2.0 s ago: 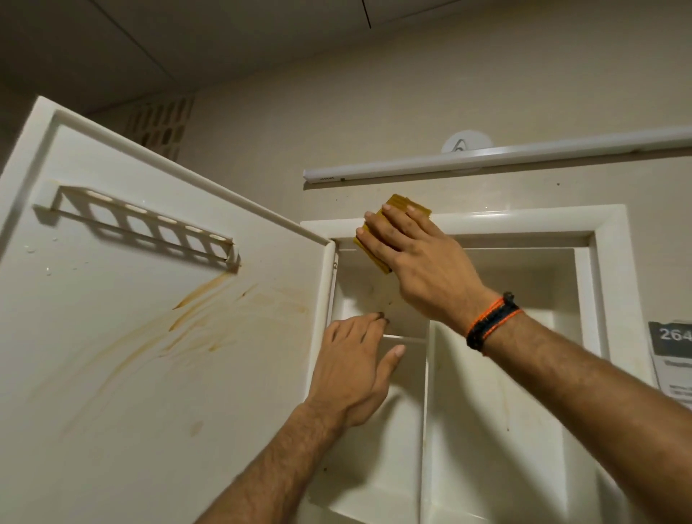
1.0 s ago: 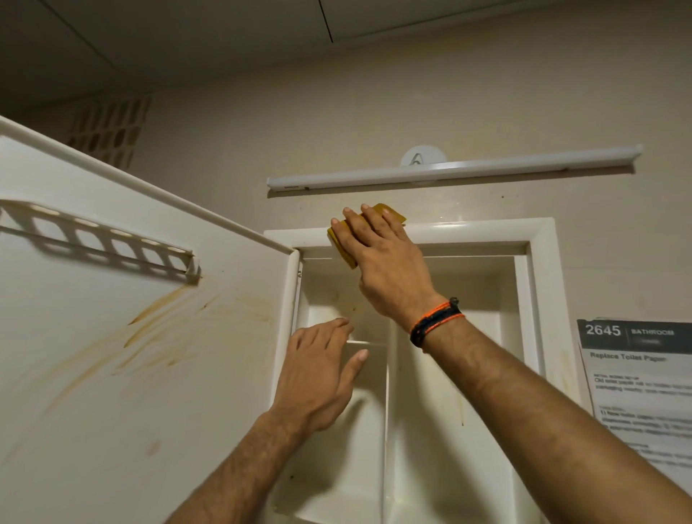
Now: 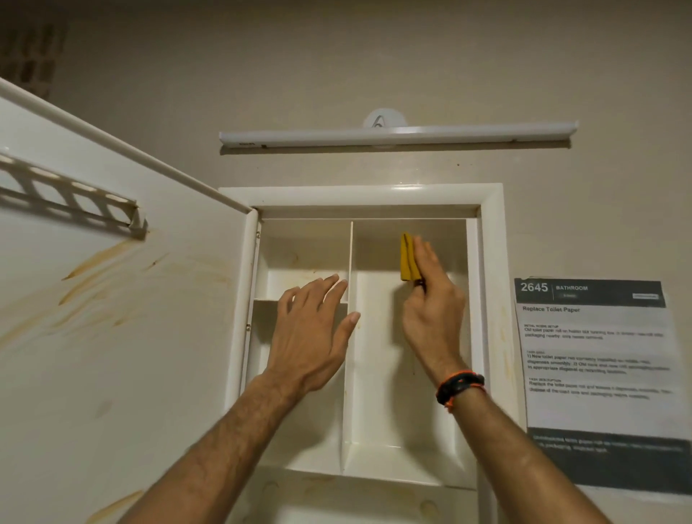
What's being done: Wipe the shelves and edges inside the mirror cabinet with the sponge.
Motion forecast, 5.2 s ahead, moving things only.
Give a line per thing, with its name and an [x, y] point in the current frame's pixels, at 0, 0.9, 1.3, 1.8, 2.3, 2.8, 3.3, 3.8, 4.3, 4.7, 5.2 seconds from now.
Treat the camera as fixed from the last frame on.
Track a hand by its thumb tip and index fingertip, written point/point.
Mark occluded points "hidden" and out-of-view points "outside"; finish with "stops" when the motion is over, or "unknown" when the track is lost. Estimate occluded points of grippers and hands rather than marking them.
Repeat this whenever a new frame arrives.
yellow folded sponge cloth: [411, 258] [385, 298] [384, 265] [422, 272] [386, 294] [383, 324] [425, 335] [381, 319] [384, 362] [425, 368] [379, 363]
right hand: [425, 290]/[422, 234] [378, 320]/[368, 277] [376, 292]/[368, 250] [421, 304]/[412, 251] [381, 323]/[376, 269] [379, 353]/[369, 301] [419, 367]/[420, 307] [370, 347]/[368, 296] [382, 389]/[372, 336] [419, 406]/[425, 340] [364, 389]/[366, 336]

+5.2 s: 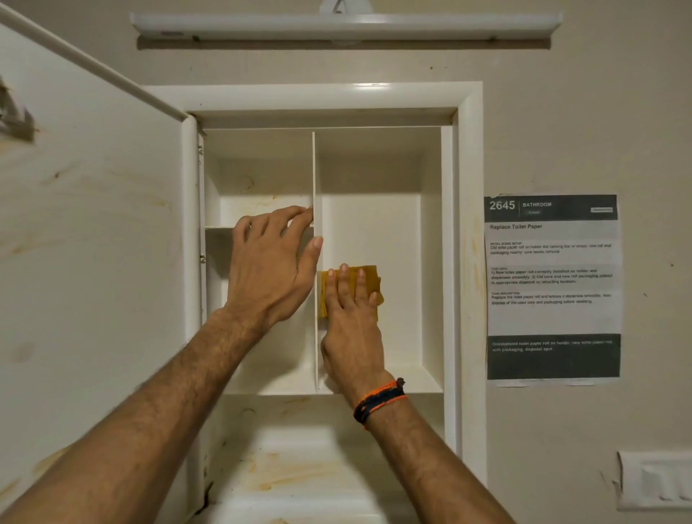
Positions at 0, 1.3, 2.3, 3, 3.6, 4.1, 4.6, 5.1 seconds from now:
yellow folded sponge cloth: [349, 290] [349, 319] [348, 342] [379, 371] [332, 371] [371, 372] [337, 375] [342, 374]
right hand: [336, 316]/[335, 264] [331, 356]/[337, 296] [325, 372]/[336, 317] [386, 367]/[395, 382] [338, 375]/[330, 376] [380, 370]/[377, 376] [346, 385]/[333, 383] [354, 376]/[343, 372]

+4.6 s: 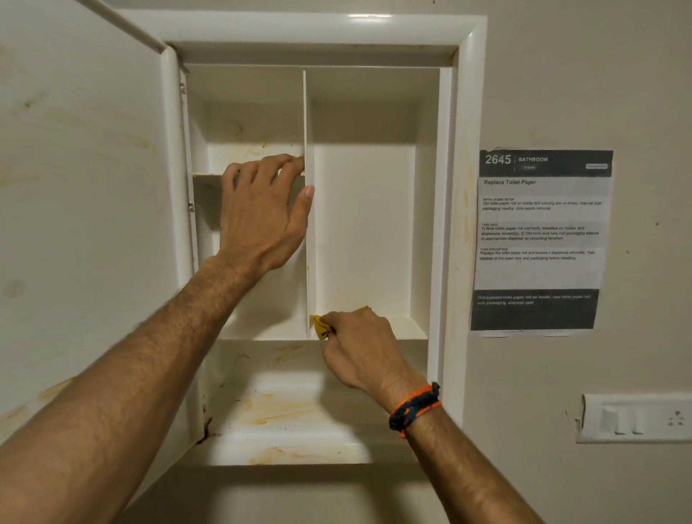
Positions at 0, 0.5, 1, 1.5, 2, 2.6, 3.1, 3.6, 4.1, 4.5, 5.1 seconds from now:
yellow folded sponge cloth: [328, 323] [332, 323] [350, 326] [351, 327] [359, 311] [309, 196] [252, 149] [219, 100] [262, 112] [290, 113] [247, 120]
left hand: [306, 186]/[297, 166] [307, 187]/[296, 165] [307, 187]/[298, 164] [308, 187]/[297, 166] [308, 185]/[297, 157] [280, 192]/[252, 140] [221, 177]/[256, 118] [207, 126]/[211, 125] [273, 144]/[262, 135] [279, 143]/[286, 138] [243, 156]/[242, 140]
right hand: [336, 331]/[324, 331] [343, 323]/[334, 321] [362, 325]/[353, 328] [364, 327]/[349, 325] [374, 313]/[353, 298] [312, 177]/[312, 177] [276, 118]/[272, 140] [301, 119]/[303, 132] [297, 124]/[299, 119] [298, 128]/[292, 117] [301, 128]/[308, 124]

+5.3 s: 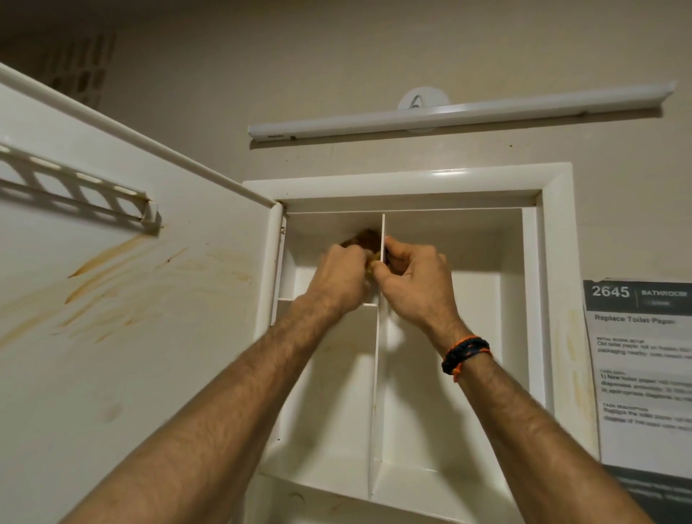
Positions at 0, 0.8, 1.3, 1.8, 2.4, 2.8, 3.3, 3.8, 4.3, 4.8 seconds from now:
yellow folded sponge cloth: [367, 248] [355, 275] [347, 295] [360, 297] [365, 291] [345, 289] [336, 287] [339, 280] [309, 264] [341, 263]
left hand: [363, 272]/[367, 267] [332, 283]/[316, 286] [336, 286]/[323, 302] [343, 299]/[326, 313] [354, 292]/[336, 311] [333, 288]/[319, 302] [322, 284]/[307, 298] [331, 287]/[317, 298] [313, 241]/[307, 247] [342, 278]/[336, 289]
right hand: [376, 260]/[383, 256] [378, 264]/[379, 257] [378, 264]/[382, 259] [379, 261]/[385, 267] [380, 264]/[384, 271] [380, 263]/[380, 261] [379, 262]/[380, 258] [380, 263]/[382, 267] stops

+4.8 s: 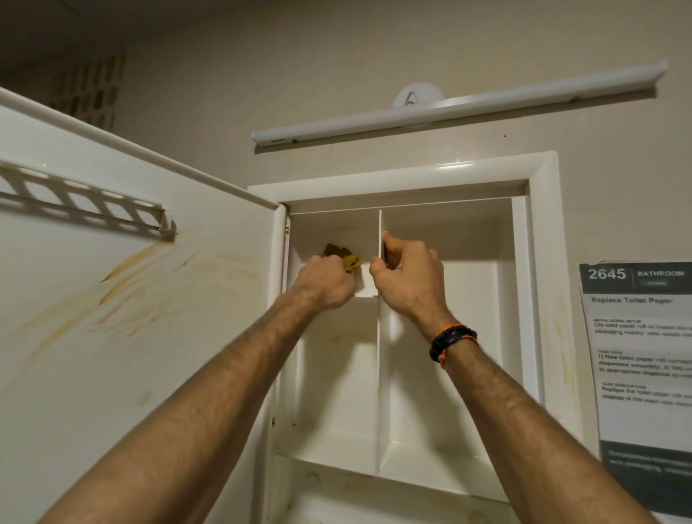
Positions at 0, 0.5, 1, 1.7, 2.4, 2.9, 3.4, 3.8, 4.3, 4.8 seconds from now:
yellow folded sponge cloth: [344, 258] [354, 284] [367, 283] [371, 282] [363, 283] [305, 294] [315, 318] [358, 330] [334, 328] [323, 347]
left hand: [346, 273]/[341, 283] [349, 285]/[334, 299] [359, 283]/[342, 297] [383, 284]/[367, 301] [357, 284]/[339, 305] [295, 307]/[314, 306] [320, 334]/[317, 316] [361, 357]/[371, 343] [322, 359]/[333, 322] [312, 386]/[319, 326]

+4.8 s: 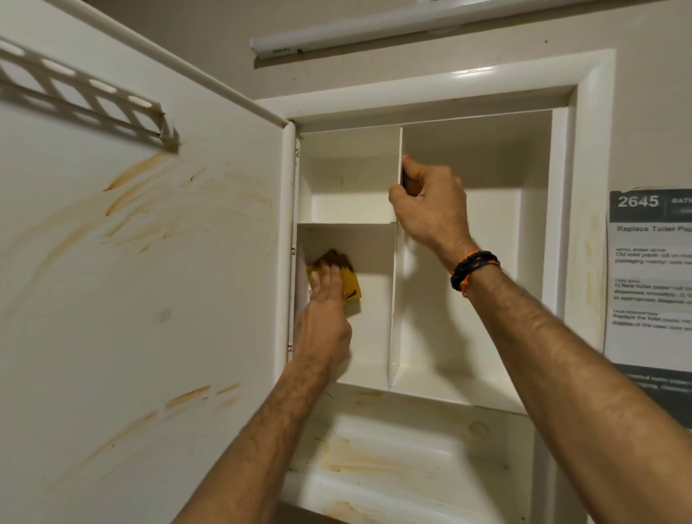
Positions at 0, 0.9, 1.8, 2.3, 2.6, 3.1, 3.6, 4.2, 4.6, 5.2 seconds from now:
yellow folded sponge cloth: [335, 278] [333, 287] [366, 341] [331, 325] [365, 326] [363, 355] [370, 360] [378, 366] [374, 377] [359, 365]
left hand: [324, 315]/[330, 257] [317, 328]/[328, 264] [362, 359]/[378, 315] [332, 354]/[330, 305] [370, 349]/[372, 313] [357, 359]/[347, 370] [346, 355]/[329, 359] [369, 375]/[358, 389] [364, 384]/[357, 408] [344, 366]/[332, 383]
right hand: [397, 185]/[401, 178] [398, 186]/[402, 178] [397, 184]/[396, 155] [388, 261]/[404, 213] [392, 264]/[395, 214] [393, 264]/[393, 215] [394, 263]/[397, 214] stops

